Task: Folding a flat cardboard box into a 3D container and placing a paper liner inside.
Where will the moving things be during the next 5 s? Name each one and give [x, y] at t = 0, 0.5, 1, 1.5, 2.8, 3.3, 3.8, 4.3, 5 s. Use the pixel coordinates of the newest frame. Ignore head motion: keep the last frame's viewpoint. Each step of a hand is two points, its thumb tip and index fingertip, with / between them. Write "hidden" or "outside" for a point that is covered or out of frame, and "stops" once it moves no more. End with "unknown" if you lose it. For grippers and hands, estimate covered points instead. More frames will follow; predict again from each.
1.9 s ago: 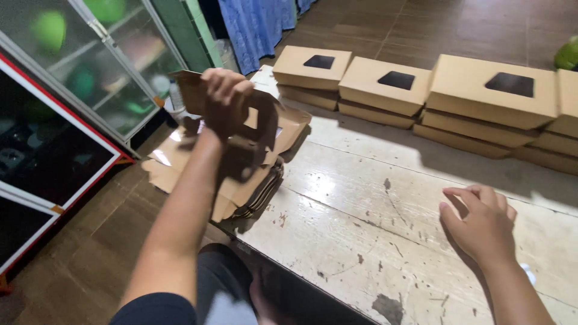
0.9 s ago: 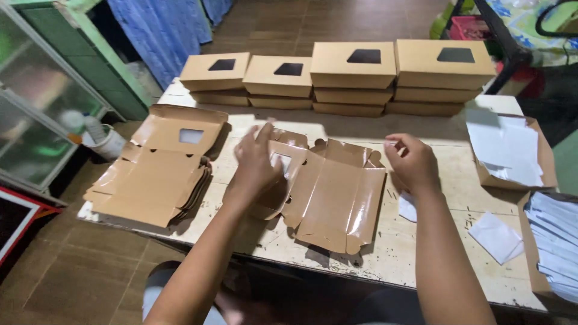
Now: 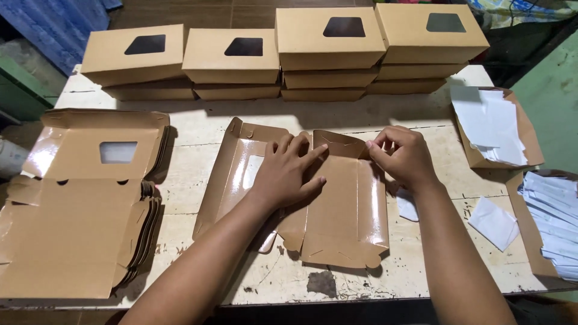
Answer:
left hand: [324, 178]/[324, 150] [324, 177]/[319, 152] [322, 181]/[318, 152] [317, 186]/[317, 153] [316, 187]/[310, 121] [320, 195]/[316, 127] [311, 167]/[291, 115] [316, 167]/[297, 137] [319, 167]/[297, 137]
right hand: [370, 145]/[375, 152] [361, 162]/[374, 172] [371, 158]/[366, 145] [372, 156]/[360, 130] [328, 174]/[327, 164] [349, 153]/[338, 138] [368, 154]/[354, 140] [361, 155]/[351, 140] [328, 175]/[323, 167]

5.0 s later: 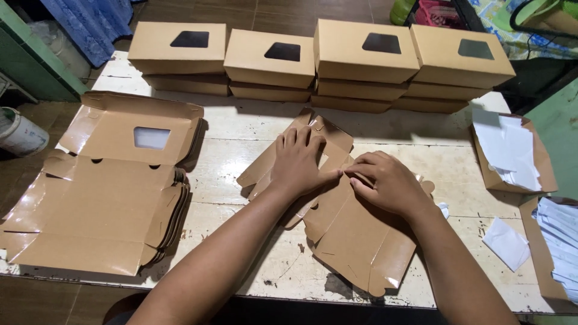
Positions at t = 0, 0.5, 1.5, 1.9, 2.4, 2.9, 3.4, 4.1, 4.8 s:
flat brown cardboard box with window: [334, 200] [335, 198] [338, 216] [338, 215] [339, 216] [341, 217] [338, 223] [347, 219] [347, 217]
left hand: [343, 172]/[323, 142] [333, 161]/[322, 142] [337, 180]/[335, 155] [337, 185]/[340, 145] [338, 187]/[343, 129] [339, 188]/[346, 133] [345, 190]/[354, 143] [336, 172]/[339, 155] [338, 179]/[343, 155]
right hand: [352, 181]/[347, 173] [344, 170]/[345, 163] [378, 158]/[372, 151] [357, 166]/[356, 154] [350, 175]/[344, 166] [348, 174]/[338, 158] [348, 170]/[346, 144] [373, 161]/[368, 135] [374, 154]/[369, 122]

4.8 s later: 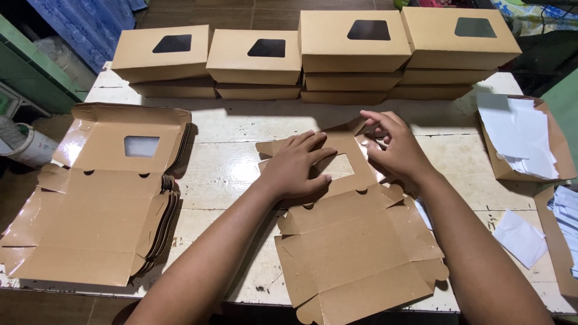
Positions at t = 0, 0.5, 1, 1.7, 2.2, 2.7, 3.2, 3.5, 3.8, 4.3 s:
left hand: [329, 179]/[335, 152] [333, 189]/[340, 158] [332, 190]/[340, 160] [331, 190]/[341, 163] [303, 148]/[299, 114] [316, 158]/[317, 127] [317, 157]/[317, 147] [309, 149]/[311, 122] [294, 144]/[304, 126] [296, 145]/[306, 138]
right hand: [369, 149]/[362, 115] [356, 153]/[348, 130] [353, 151]/[345, 139] [365, 139]/[360, 120] [384, 142]/[376, 130] [377, 146]/[365, 134] [379, 148]/[366, 135] [374, 147]/[365, 135] [356, 152]/[363, 136] [356, 151]/[355, 137]

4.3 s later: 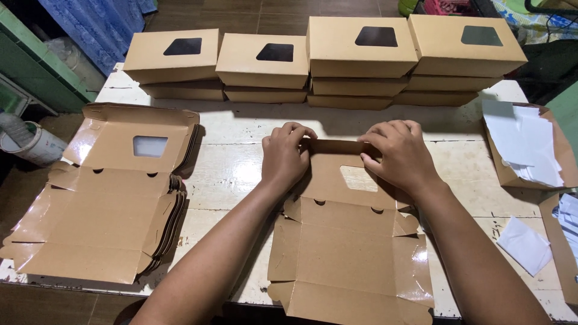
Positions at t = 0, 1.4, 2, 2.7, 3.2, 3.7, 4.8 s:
flat brown cardboard box with window: [349, 226] [353, 222] [353, 220] [355, 222] [349, 217] [349, 212] [366, 217]
left hand: [302, 148]/[313, 141] [310, 151]/[311, 124] [315, 150]/[322, 120] [326, 170]/[335, 149] [318, 159]/[325, 125] [320, 169]/[326, 140] [326, 167]/[335, 142]
right hand: [362, 155]/[361, 141] [376, 146]/[372, 136] [380, 149]/[373, 138] [374, 158]/[368, 146] [339, 231]/[325, 182] [335, 218]/[335, 170] [347, 210]/[362, 182]

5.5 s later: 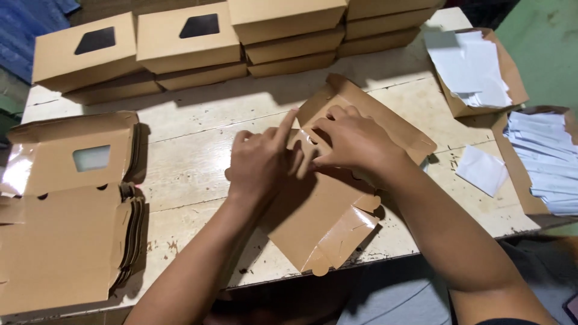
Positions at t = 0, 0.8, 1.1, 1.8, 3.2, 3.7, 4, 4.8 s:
flat brown cardboard box with window: [327, 176] [333, 169] [337, 161] [344, 150] [339, 145] [339, 145] [341, 144] [348, 144]
left hand: [296, 145]/[295, 111] [276, 177]/[309, 141] [263, 145]/[276, 101] [253, 129]/[249, 86] [252, 122]/[251, 112] [260, 124]/[249, 83] [260, 123]/[260, 92] [290, 162]/[298, 142]
right hand: [314, 164]/[314, 130] [317, 158]/[322, 124] [315, 156]/[320, 119] [301, 173]/[294, 127] [311, 203]/[289, 143] [310, 203]/[288, 141] [309, 200]/[290, 140] [314, 163]/[301, 140]

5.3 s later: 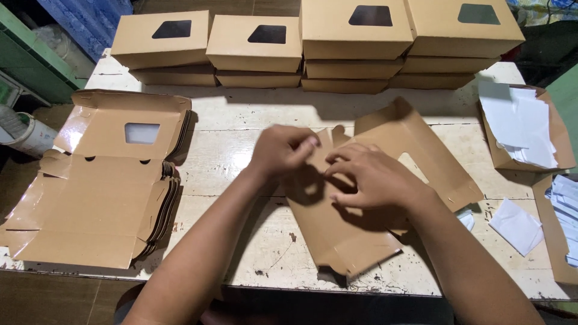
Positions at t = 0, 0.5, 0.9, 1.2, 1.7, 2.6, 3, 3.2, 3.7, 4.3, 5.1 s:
flat brown cardboard box with window: [370, 185] [337, 217] [335, 213] [324, 218] [318, 205] [316, 199] [314, 190] [314, 188] [306, 188] [298, 180] [285, 178]
left hand: [314, 141]/[321, 143] [326, 184]/[339, 165] [316, 189]/[285, 162] [328, 210]/[329, 164] [326, 187]/[313, 146] [323, 180]/[308, 142] [319, 173]/[300, 138] [317, 170]/[296, 137] [315, 170]/[295, 136] [312, 169]/[295, 135] [279, 159]/[287, 138]
right hand: [332, 201]/[328, 179] [323, 256]/[307, 231] [348, 169]/[350, 172] [367, 145]/[383, 156] [365, 152]/[372, 158] [367, 149]/[369, 131] [383, 135]/[402, 126] [389, 142]/[409, 127] [354, 165]/[375, 156] [376, 126]/[378, 117] [356, 126]/[356, 117]

